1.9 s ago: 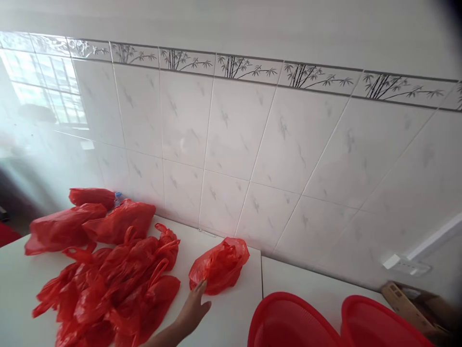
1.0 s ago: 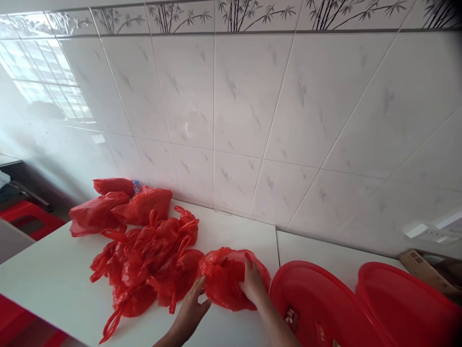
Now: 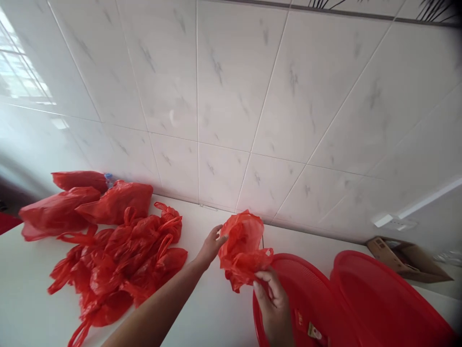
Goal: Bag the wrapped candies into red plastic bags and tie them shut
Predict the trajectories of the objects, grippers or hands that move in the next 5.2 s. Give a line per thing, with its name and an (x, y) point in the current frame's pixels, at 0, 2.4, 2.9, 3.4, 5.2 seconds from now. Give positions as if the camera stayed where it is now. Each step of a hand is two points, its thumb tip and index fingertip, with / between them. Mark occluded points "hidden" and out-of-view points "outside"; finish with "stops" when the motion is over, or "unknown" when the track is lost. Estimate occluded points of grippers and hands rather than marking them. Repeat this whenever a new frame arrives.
red plastic bag: (247, 267) (221, 312) (221, 311) (219, 315) (218, 310)
red plastic bag: (242, 234) (252, 237) stops
red candy packet with gold print: (299, 320) (299, 320) (299, 320) hidden (216, 322)
dark wrapped candy with pale label: (315, 333) (315, 333) hidden hidden (215, 298)
left hand: (227, 234)/(223, 225) (207, 289)/(199, 296) (207, 290)/(197, 300) (206, 294)/(197, 301) (206, 293)/(202, 298)
right hand: (255, 282)/(252, 277) (299, 333)/(302, 307) unknown

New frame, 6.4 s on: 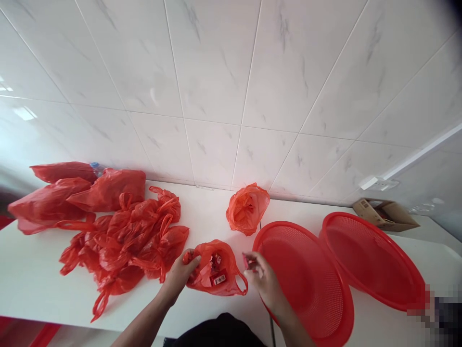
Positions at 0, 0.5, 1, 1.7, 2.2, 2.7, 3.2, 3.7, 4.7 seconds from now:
red plastic bag: (215, 269) (211, 270) (208, 265) (214, 265) (227, 271) (224, 296) (219, 274) (221, 272) (221, 277)
dark red wrapped candy: (250, 261) (201, 276) hidden hidden hidden hidden hidden hidden hidden
left hand: (203, 255)/(200, 261) (198, 254)/(196, 261) (189, 245)/(188, 245) (190, 249)/(192, 250) (209, 267)/(208, 270) (229, 294)/(227, 243) (218, 263)/(226, 266) (215, 254)/(229, 261) (218, 244)/(230, 264)
right hand: (245, 268)/(243, 256) (232, 298)/(233, 273) (236, 268)/(240, 273) (249, 255)/(246, 257) (267, 243)/(254, 246) (226, 260)/(222, 275) (236, 257)/(232, 242) (253, 237)/(234, 242) (234, 250)/(225, 253)

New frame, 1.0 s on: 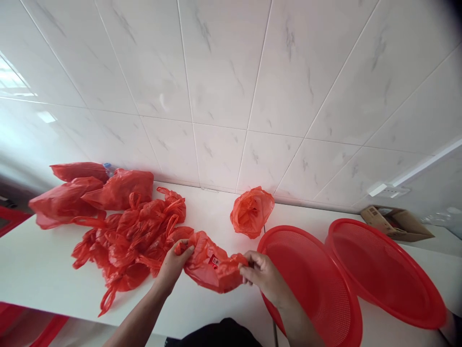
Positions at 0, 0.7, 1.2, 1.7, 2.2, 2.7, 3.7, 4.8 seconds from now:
red plastic bag: (214, 265) (220, 266) (232, 271) (230, 296) (224, 275) (226, 273) (226, 278) (229, 275)
left hand: (196, 245)/(195, 245) (197, 249)/(198, 250) (216, 266)/(215, 269) (235, 294)/(233, 244) (223, 263)/(231, 268) (220, 255)/(234, 262) (224, 245)/(236, 265) (218, 266)/(225, 270)
right hand: (241, 269)/(245, 274) (255, 257)/(251, 259) (272, 245)/(260, 248) (232, 260)/(227, 276) (241, 258)/(237, 243) (259, 239)/(240, 243) (240, 251)/(230, 254) (244, 252)/(241, 247)

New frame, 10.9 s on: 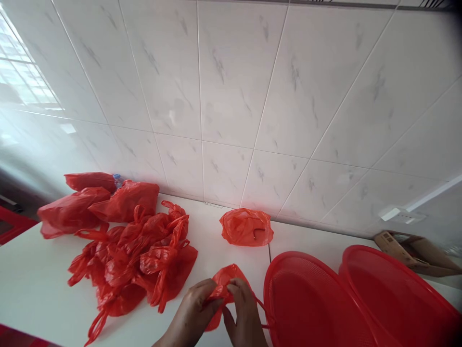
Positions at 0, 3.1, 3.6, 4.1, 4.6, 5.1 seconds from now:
red plastic bag: (228, 289) (232, 272) (230, 264) (223, 279) (230, 339) (230, 339)
red plastic bag: (246, 227) (246, 227) (246, 227) (246, 230) (248, 255) (246, 255)
thin dark red strip: (258, 232) hidden (256, 226) (257, 233) (258, 244) (247, 279)
left hand: (221, 297)/(217, 310) (218, 292)/(215, 266) (219, 278)/(218, 259) (196, 298)/(193, 276) (222, 283)/(230, 269) (236, 283)/(249, 277)

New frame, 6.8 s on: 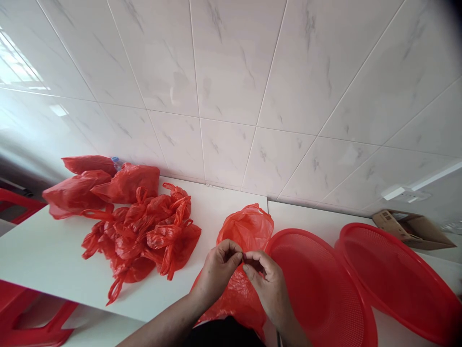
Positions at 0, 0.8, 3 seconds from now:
thin dark red strip: (243, 258) (226, 287) hidden
right hand: (244, 264)/(242, 260) (242, 267)/(242, 272) (233, 291)/(228, 284)

